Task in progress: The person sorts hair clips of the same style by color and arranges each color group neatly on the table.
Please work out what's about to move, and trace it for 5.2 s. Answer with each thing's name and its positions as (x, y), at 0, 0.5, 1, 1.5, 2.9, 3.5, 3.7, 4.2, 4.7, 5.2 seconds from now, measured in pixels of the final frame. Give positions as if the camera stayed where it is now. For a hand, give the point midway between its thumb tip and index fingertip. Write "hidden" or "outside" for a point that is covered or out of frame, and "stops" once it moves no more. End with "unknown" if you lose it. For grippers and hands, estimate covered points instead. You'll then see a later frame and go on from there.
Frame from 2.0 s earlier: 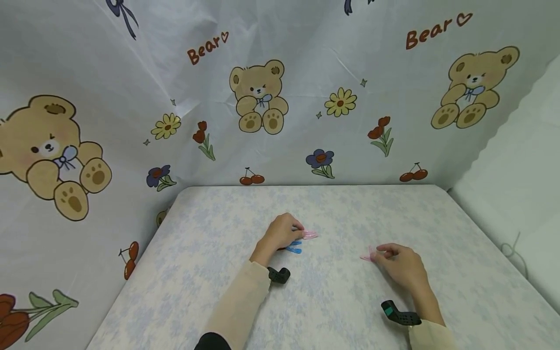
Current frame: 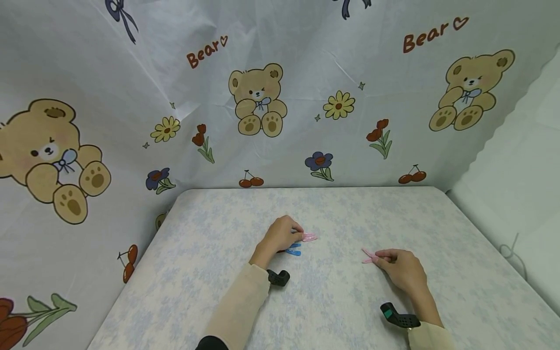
pink hair clip: (370, 255) (370, 255) (373, 249) (365, 237) (327, 233) (320, 233) (319, 234) (319, 239) (315, 243) (312, 246)
right hand: (380, 260) (381, 258) (378, 248) (372, 239) (329, 232) (327, 235) (326, 236) (325, 239) (321, 244) (320, 247)

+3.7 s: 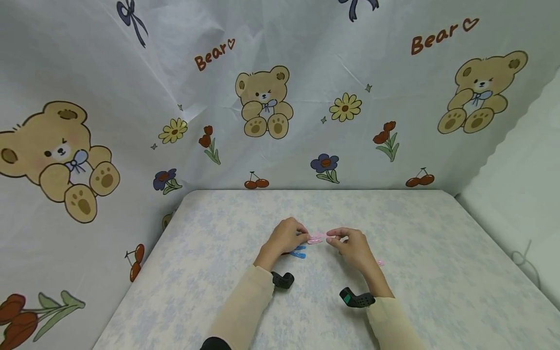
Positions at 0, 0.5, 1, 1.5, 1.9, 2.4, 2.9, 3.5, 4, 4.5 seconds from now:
pink hair clip: (325, 236) (324, 241) (320, 245) (317, 248) stops
right hand: (331, 238) (330, 242) (326, 247) (325, 250) (325, 250) (325, 251) (325, 251) (325, 252) (324, 249) (322, 244)

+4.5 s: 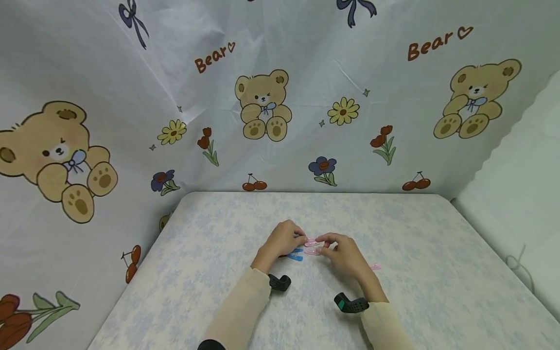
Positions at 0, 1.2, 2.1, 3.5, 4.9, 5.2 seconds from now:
right hand: (320, 246) (356, 244) (380, 255) (382, 269) stops

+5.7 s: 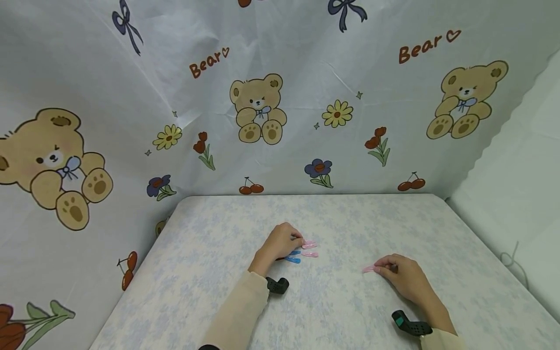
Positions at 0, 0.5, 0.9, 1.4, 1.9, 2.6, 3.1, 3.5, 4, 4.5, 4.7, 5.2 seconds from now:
pink hair clip: (371, 268) (370, 269) (369, 267) (368, 265) (355, 258) (339, 245) (324, 244) (318, 246) (314, 249) (312, 252) (312, 255) (311, 259)
right hand: (380, 269) (381, 268) (381, 268) (379, 265) (367, 259) (350, 247) (336, 247) (329, 248) (326, 252) (325, 255) (324, 256) (321, 261)

